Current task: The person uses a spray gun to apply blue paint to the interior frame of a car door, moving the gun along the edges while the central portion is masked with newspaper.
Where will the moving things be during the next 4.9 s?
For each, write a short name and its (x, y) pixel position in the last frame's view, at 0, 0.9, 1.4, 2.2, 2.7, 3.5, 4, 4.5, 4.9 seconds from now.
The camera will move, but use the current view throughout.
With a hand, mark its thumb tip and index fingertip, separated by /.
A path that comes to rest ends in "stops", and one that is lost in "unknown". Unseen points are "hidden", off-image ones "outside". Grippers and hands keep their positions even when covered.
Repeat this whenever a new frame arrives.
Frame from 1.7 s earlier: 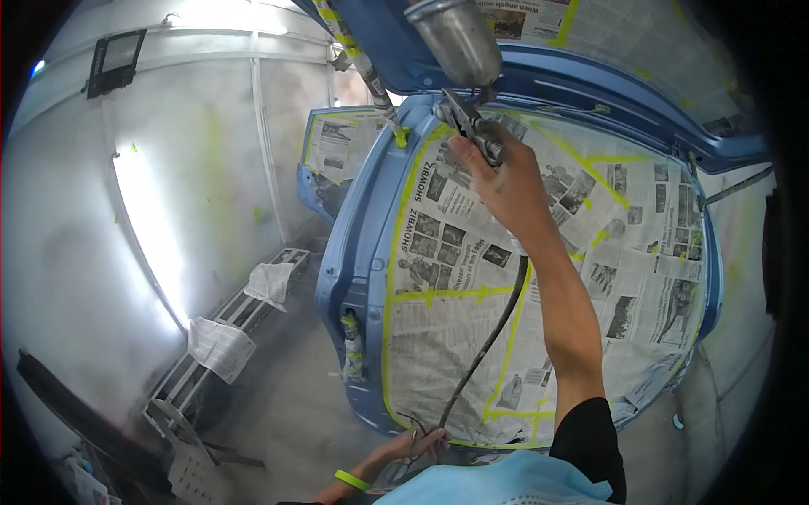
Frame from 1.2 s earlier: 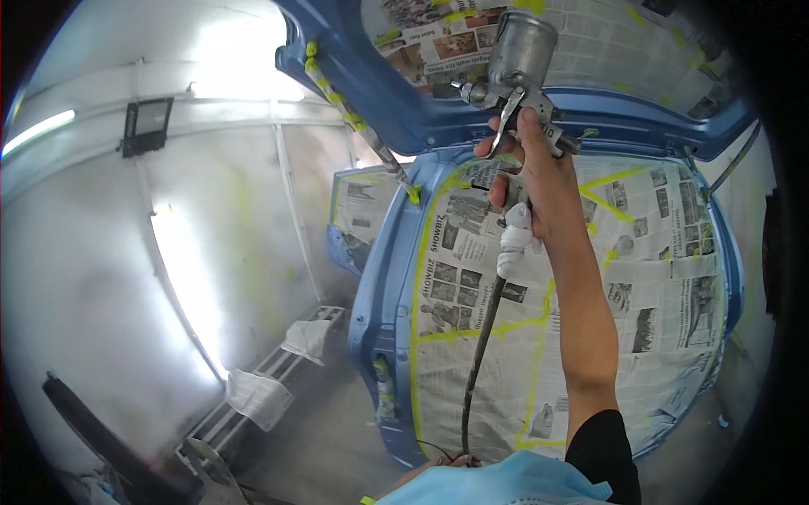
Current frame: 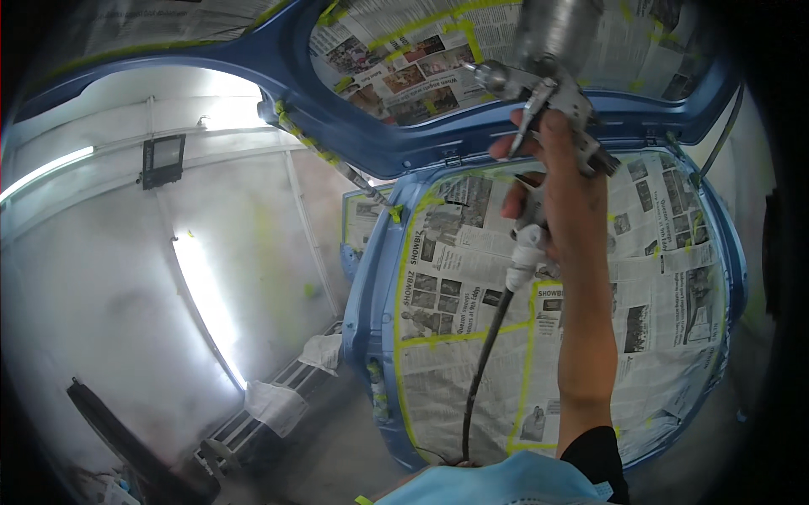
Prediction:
metal spray gun with cup: (551, 88) (721, 247) hidden (383, 19) (580, 49) hidden (713, 95) (558, 62) (440, 52)
black-framed eyeglasses: (436, 460) (416, 80) (520, 73) (417, 439) (419, 463) (411, 478) (413, 490) (400, 496) (400, 501)
black air hose: (480, 366) outside outside (333, 446) (388, 450) (621, 390) (527, 397) (444, 395) (388, 383)
left hand: (470, 456)/(478, 467) (365, 8)/(332, 2) outside/(527, 2) (447, 394)/(462, 393) (461, 431)/(474, 432) (450, 458)/(461, 460) (454, 468)/(465, 471) (438, 471)/(442, 480) (433, 472)/(443, 476)
right hand: (553, 105)/(518, 122) (745, 302)/(683, 279) unknown

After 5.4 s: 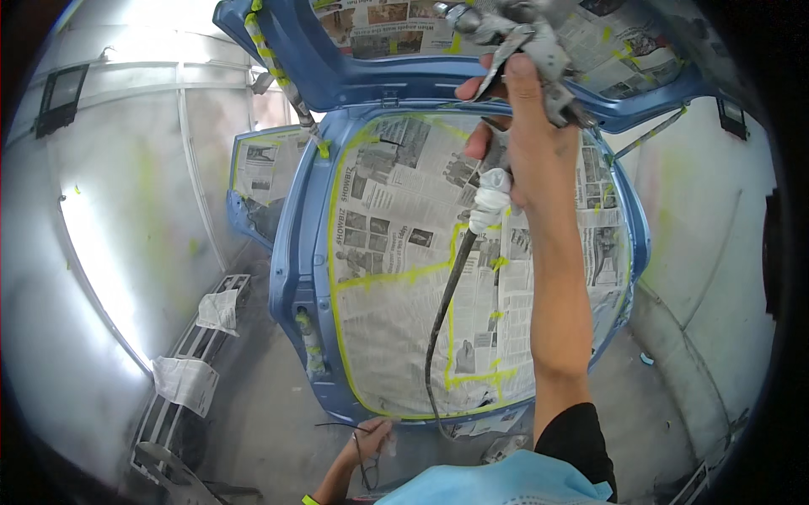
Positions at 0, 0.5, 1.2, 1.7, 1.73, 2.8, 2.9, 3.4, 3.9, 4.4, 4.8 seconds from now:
metal spray gun with cup: (525, 40) (489, 99) (497, 96) (392, 91) (386, 91) (358, 217) (358, 251) (343, 206) (295, 186) (260, 199) (257, 224)
black-framed eyeglasses: (367, 462) (360, 472) (418, 429) (437, 437) (436, 437) (421, 449) (426, 452) (428, 454) (427, 439) (419, 438) (418, 456)
black air hose: (437, 328) (451, 321) (492, 309) (456, 300) (452, 300) (463, 363) (472, 375) (459, 363) (433, 305) (418, 310) (430, 352)
left hand: (389, 424)/(398, 423) (381, 433)/(390, 433) (452, 396)/(444, 377) (478, 405)/(483, 391) (477, 404)/(481, 390) (461, 432)/(460, 435) (463, 437)/(459, 440) (468, 433)/(471, 429) (472, 406)/(481, 387) (465, 404)/(471, 399) (460, 423)/(462, 430)
right hand: (519, 55)/(488, 66) (478, 108)/(472, 121) (494, 97)/(494, 114) (377, 95)/(389, 103) (370, 96)/(383, 104) (361, 233)/(375, 239) (360, 263)/(373, 270) (343, 222)/(364, 235) (257, 184)/(286, 184) (231, 208)/(257, 183) (221, 256)/(276, 226)

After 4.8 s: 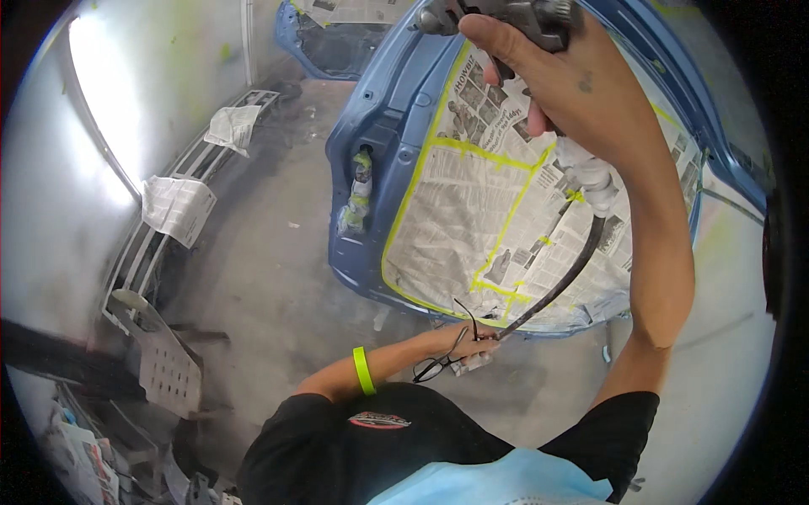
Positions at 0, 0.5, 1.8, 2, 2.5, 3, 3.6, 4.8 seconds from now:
metal spray gun with cup: (506, 15) outside outside outside (439, 0) (453, 89) (408, 183) (369, 196)
black-framed eyeglasses: (440, 364) (417, 345) (393, 321) (394, 334) (393, 357) (385, 381) (363, 374) (330, 345)
black air hose: (562, 285) (533, 266) (488, 197) (507, 228) (496, 308) (463, 375) (405, 378) (337, 349)
left hand: (497, 344)/(492, 349) (479, 341)/(483, 342) (457, 323)/(450, 326) (455, 339)/(448, 337) (449, 366)/(463, 360) (420, 408)/(436, 402) (392, 398)/(402, 394) (367, 357)/(373, 361)
right hand: (419, 22)/(490, 34) outside outside outside (411, 31)/(448, 39) (426, 115)/(473, 113) (349, 232)/(398, 210) (325, 212)/(359, 223)

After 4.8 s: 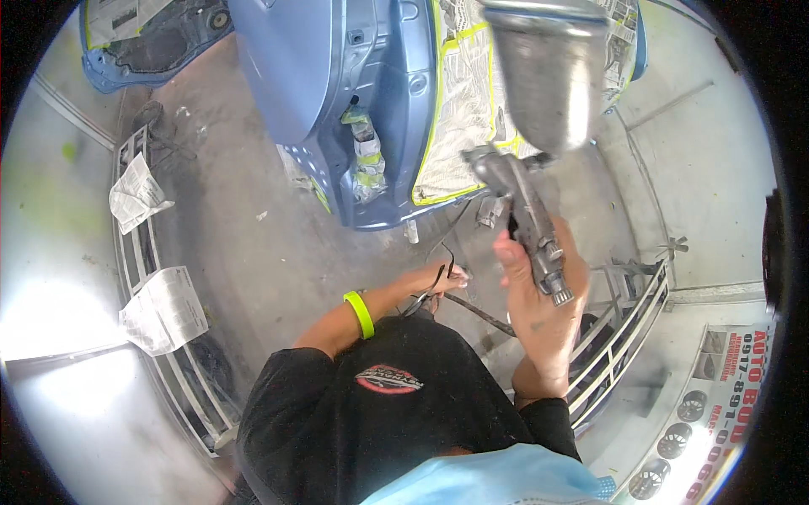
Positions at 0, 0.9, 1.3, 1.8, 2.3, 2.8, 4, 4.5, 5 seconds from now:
metal spray gun with cup: (521, 189) outside hidden hidden hidden hidden hidden hidden hidden
black-framed eyeglasses: (423, 298) (442, 280) (462, 253) (500, 210) (504, 198) (525, 183) (561, 155) (565, 149) (566, 145)
black air hose: (480, 313) (546, 239) (583, 119) (623, 72) (601, 68) (633, 65) (642, 72) (628, 66) (625, 67)
left hand: (466, 286)/(466, 283) (491, 262)/(493, 256) (515, 215)/(517, 212) (555, 175)/(553, 177) (550, 163)/(547, 165) (569, 155)/(568, 155) (603, 141)/(596, 139) (602, 134)/(596, 127) (598, 129)/(597, 128)
right hand: (499, 243)/(515, 221) (591, 19)/(572, 32) unknown

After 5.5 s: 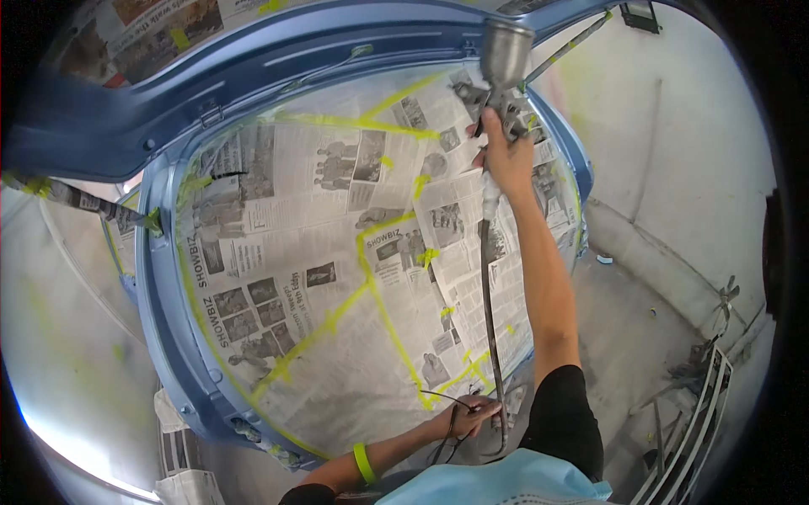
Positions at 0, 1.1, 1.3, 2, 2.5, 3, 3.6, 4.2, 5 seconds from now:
metal spray gun with cup: (499, 98) (304, 143) (326, 129) (259, 133) (426, 54) (153, 103) (537, 14) (593, 66) (616, 283)
black-framed eyeglasses: (450, 438) (412, 469) (418, 464) (428, 454) (430, 451) (418, 460) (468, 421) (484, 396) (470, 446)
black air hose: (488, 316) (373, 366) (391, 350) (377, 349) (424, 340) (358, 373) (518, 266) (538, 248) (564, 447)
left hand: (494, 406)/(497, 413) (453, 435)/(465, 434) (458, 426)/(471, 427) (465, 415)/(474, 417) (476, 420)/(479, 424) (465, 425)/(471, 423) (510, 369)/(518, 370) (522, 344)/(524, 346) (504, 422)/(511, 423)
right hand: (486, 108)/(477, 113) (292, 160)/(301, 162) (318, 148)/(321, 154) (265, 150)/(271, 159) (400, 70)/(405, 87) (77, 79)/(154, 70) (531, 19)/(526, 37) (576, 64)/(570, 74) (617, 293)/(602, 293)

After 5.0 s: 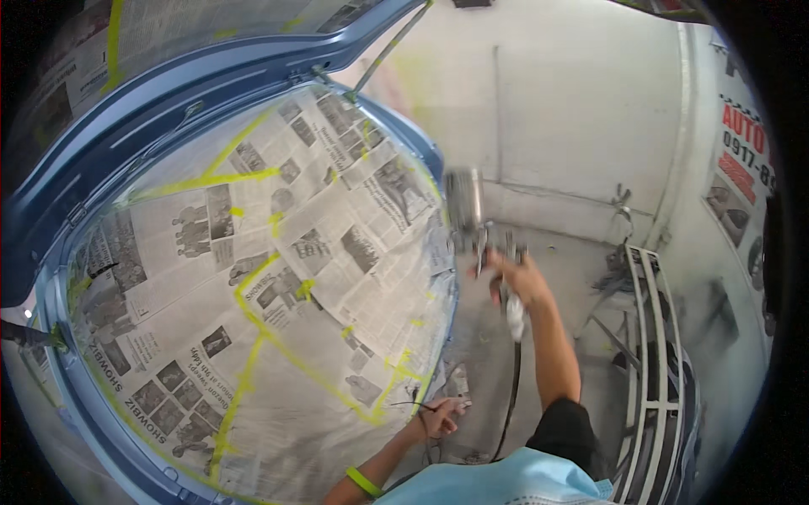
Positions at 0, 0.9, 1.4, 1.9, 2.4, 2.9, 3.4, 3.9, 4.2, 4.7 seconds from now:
metal spray gun with cup: (483, 240) outside outside (588, 491) (583, 478) (600, 485) (620, 469) (610, 409) (597, 346) (570, 269)
black-framed eyeglasses: (432, 439) outside outside outside hidden hidden outside outside (438, 452) hidden
black air hose: (513, 398) (451, 499) (486, 504) outside (497, 495) (512, 503) (564, 504) (582, 435) (504, 368) (494, 297)
left hand: (449, 404)/(457, 402) outside outside outside unknown
right hand: (487, 248)/(474, 254) outside outside (599, 487)/(574, 495) (590, 493)/(574, 497) (598, 494)/(584, 495) (614, 481)/(604, 480) (606, 422)/(603, 423) (595, 357)/(592, 363) (570, 276)/(566, 279)

